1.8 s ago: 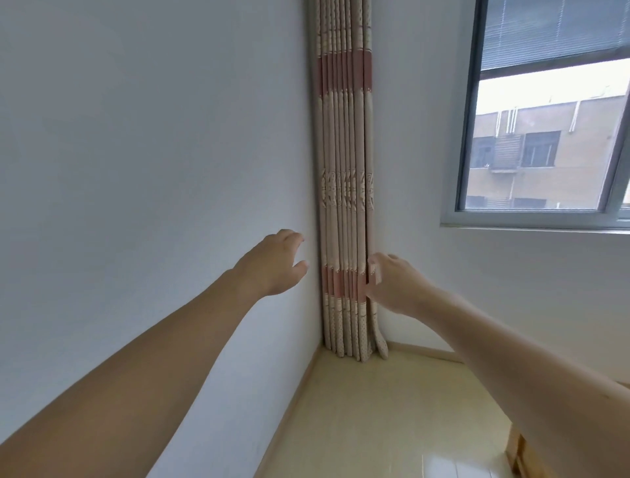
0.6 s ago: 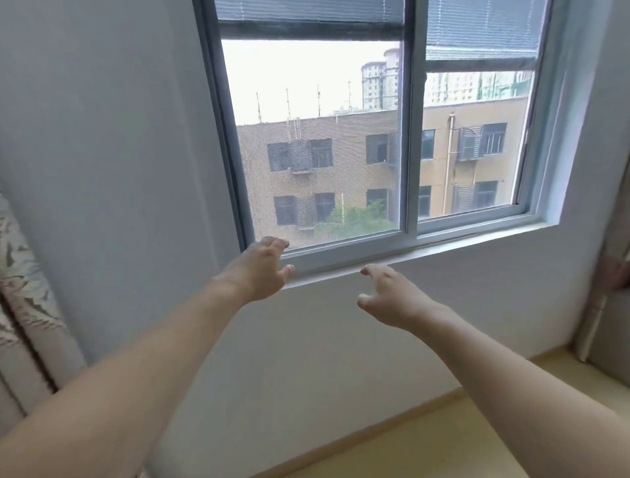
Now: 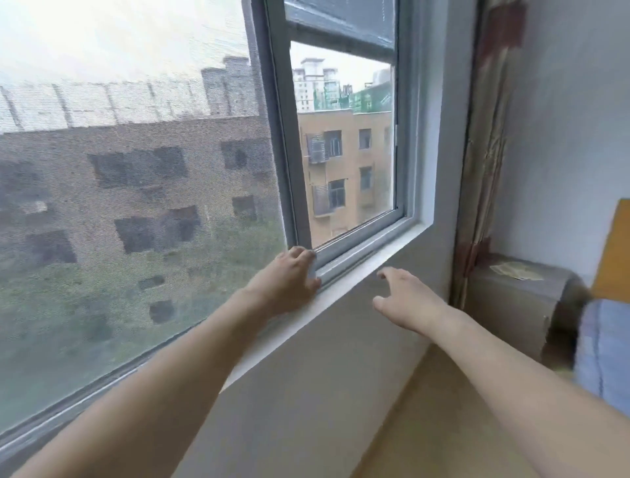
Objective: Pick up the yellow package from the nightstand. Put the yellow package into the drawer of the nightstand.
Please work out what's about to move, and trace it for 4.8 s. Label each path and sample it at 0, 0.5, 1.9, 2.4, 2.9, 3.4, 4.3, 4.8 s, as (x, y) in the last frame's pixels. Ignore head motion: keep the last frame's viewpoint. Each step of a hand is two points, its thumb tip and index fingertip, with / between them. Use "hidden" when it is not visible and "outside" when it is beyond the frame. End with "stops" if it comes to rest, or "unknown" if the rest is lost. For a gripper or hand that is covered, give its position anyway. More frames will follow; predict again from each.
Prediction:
yellow patterned packet with white border: hidden hidden (536, 275) (536, 275) (534, 277) (553, 262) outside outside
yellow patterned packet with white border: hidden hidden (525, 277) (525, 277) (525, 280) (536, 260) outside outside
left hand: (320, 277)/(315, 252) (445, 242)/(444, 229) (519, 212)/(520, 213) (520, 252)/(524, 249) (519, 273)/(517, 276) (530, 254)/(533, 256) outside outside
right hand: (375, 296)/(378, 272) (493, 258)/(498, 246) (559, 212)/(563, 212) (548, 249)/(551, 251) (538, 277)/(542, 279) (554, 262)/(556, 263) outside outside

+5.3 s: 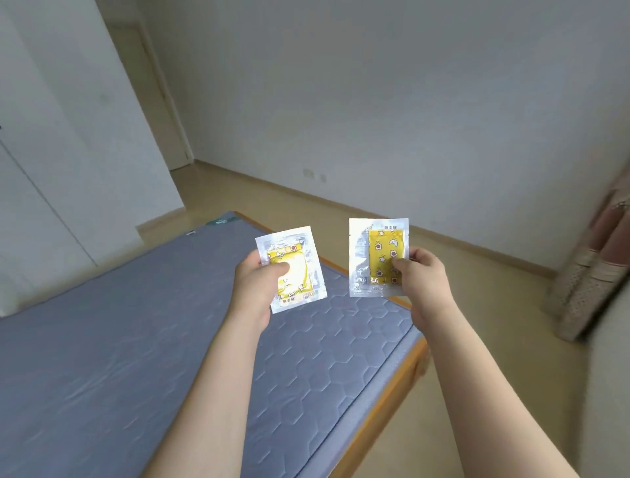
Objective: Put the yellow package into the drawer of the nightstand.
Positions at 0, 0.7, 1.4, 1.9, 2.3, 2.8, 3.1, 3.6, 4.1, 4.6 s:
yellow patterned packet with white border: (379, 257) (500, 158) (499, 115) (426, 99) (380, 97) (315, 97) (276, 96) (233, 104) (170, 119) (112, 129)
yellow patterned packet with white border: (291, 269) (442, 166) (464, 124) (397, 113) (356, 110) (299, 110) (263, 109) (222, 113) (165, 127) (110, 136)
left hand: (287, 269)/(288, 249) (444, 160)/(444, 152) (469, 117)/(468, 113) (400, 108)/(398, 103) (358, 106)/(357, 101) (301, 107)/(298, 103) (264, 107)/(261, 103) (222, 111)/(219, 108) (164, 126)/(160, 124) (108, 136)/(103, 135)
right hand: (398, 263)/(391, 256) (513, 157)/(508, 154) (507, 116)/(503, 112) (431, 99)/(428, 96) (384, 96)/(381, 94) (317, 97)/(315, 96) (279, 96)/(277, 97) (234, 105)/(233, 104) (171, 119)/(170, 120) (112, 129)/(110, 128)

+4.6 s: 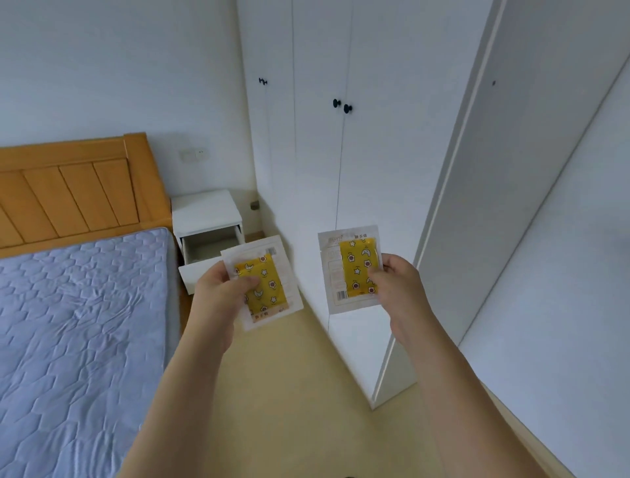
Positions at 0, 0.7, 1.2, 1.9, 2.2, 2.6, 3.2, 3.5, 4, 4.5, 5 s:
yellow patterned packet with white border: (352, 268) (264, 160) (237, 150) (224, 217) (228, 242) (231, 248) (233, 252) (232, 252) (236, 252) (236, 252) hidden
yellow patterned packet with white border: (262, 283) (214, 166) (208, 156) (208, 220) (212, 247) (218, 251) (224, 256) (225, 257) (224, 256) (224, 256) hidden
left hand: (255, 280)/(254, 263) (209, 171)/(206, 163) (203, 159)/(201, 155) (205, 221)/(207, 218) (209, 247)/(210, 246) (217, 252)/(217, 249) (217, 255)/(216, 254) (218, 255)/(217, 256) (215, 248)/(212, 247) (196, 190)/(192, 189) (111, 139)/(94, 131)
right hand: (371, 267)/(361, 259) (275, 164)/(270, 160) (245, 156)/(241, 152) (230, 218)/(228, 218) (233, 243)/(235, 241) (233, 247)/(235, 245) (234, 251)/(235, 249) (234, 253)/(234, 248) (229, 238)/(226, 237) (211, 187)/(205, 186) (130, 131)/(120, 126)

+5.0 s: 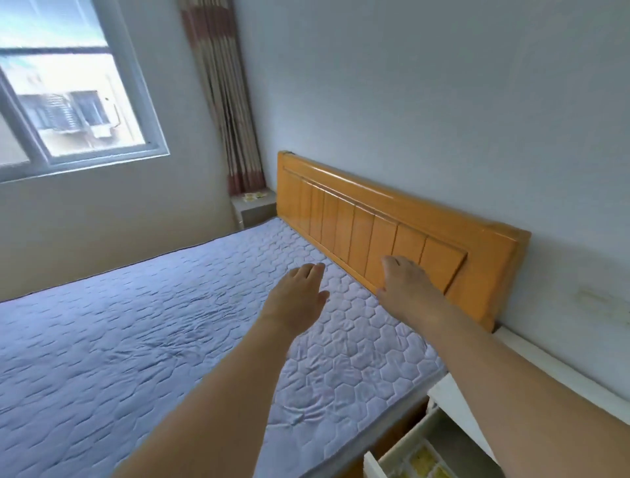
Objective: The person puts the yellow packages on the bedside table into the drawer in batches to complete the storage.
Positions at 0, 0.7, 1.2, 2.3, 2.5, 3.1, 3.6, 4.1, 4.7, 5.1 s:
right hand: (381, 283)/(382, 261) outside unknown

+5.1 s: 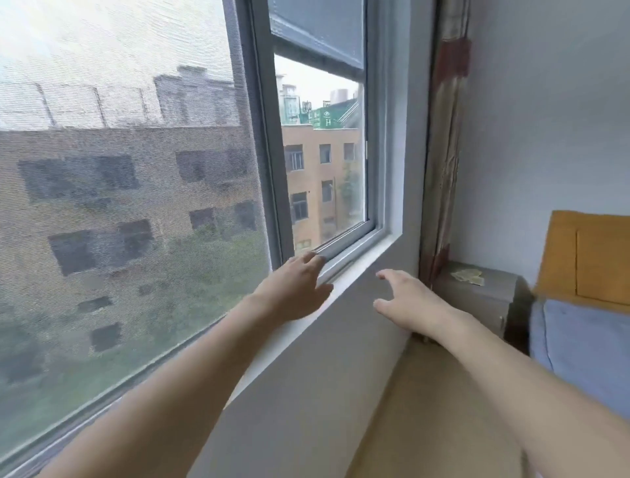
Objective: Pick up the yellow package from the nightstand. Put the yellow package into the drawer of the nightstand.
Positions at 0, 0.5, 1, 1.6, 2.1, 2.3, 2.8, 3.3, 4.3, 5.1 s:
yellow patterned packet with white border: hidden hidden (477, 280) (477, 280) (477, 280) (477, 280) (476, 282) (477, 278) (600, 219) outside
yellow patterned packet with white border: hidden hidden hidden (465, 275) (465, 275) (465, 275) (466, 276) (464, 273) (582, 211) outside
left hand: (331, 283)/(325, 261) (386, 230)/(385, 218) (432, 213)/(431, 212) (458, 209)/(456, 209) (461, 238)/(460, 237) (460, 256)/(460, 257) (462, 271)/(463, 273) (461, 270)/(463, 272) (574, 208)/(576, 208) outside
right hand: (377, 300)/(376, 272) (413, 253)/(416, 242) (456, 229)/(462, 224) (483, 216)/(492, 217) (480, 240)/(483, 241) (479, 257)/(483, 260) (475, 279)/(490, 284) (482, 279)/(481, 277) (611, 220)/(605, 222) (625, 336)/(629, 340)

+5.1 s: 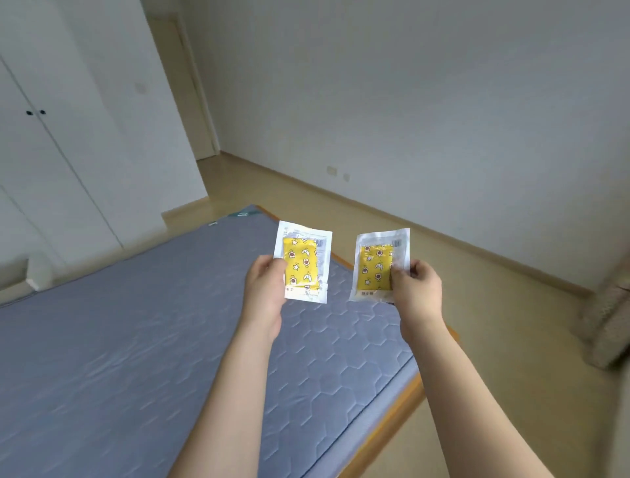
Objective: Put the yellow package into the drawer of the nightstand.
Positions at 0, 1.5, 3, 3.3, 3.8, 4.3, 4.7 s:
yellow patterned packet with white border: (380, 266) (518, 126) (324, 99) (295, 94) (256, 98) (206, 107) (160, 112)
yellow patterned packet with white border: (301, 262) (486, 123) (310, 106) (279, 96) (244, 103) (197, 109) (153, 114)
left hand: (284, 266)/(286, 265) (486, 120)/(487, 119) (311, 105)/(311, 104) (280, 96)/(281, 95) (245, 102)/(245, 102) (198, 109)/(198, 109) (154, 113)/(154, 113)
right hand: (397, 266)/(389, 270) (529, 124)/(525, 123) (326, 99)/(325, 98) (297, 93)/(296, 94) (259, 99)/(257, 99) (208, 107)/(206, 108) (162, 112)/(160, 113)

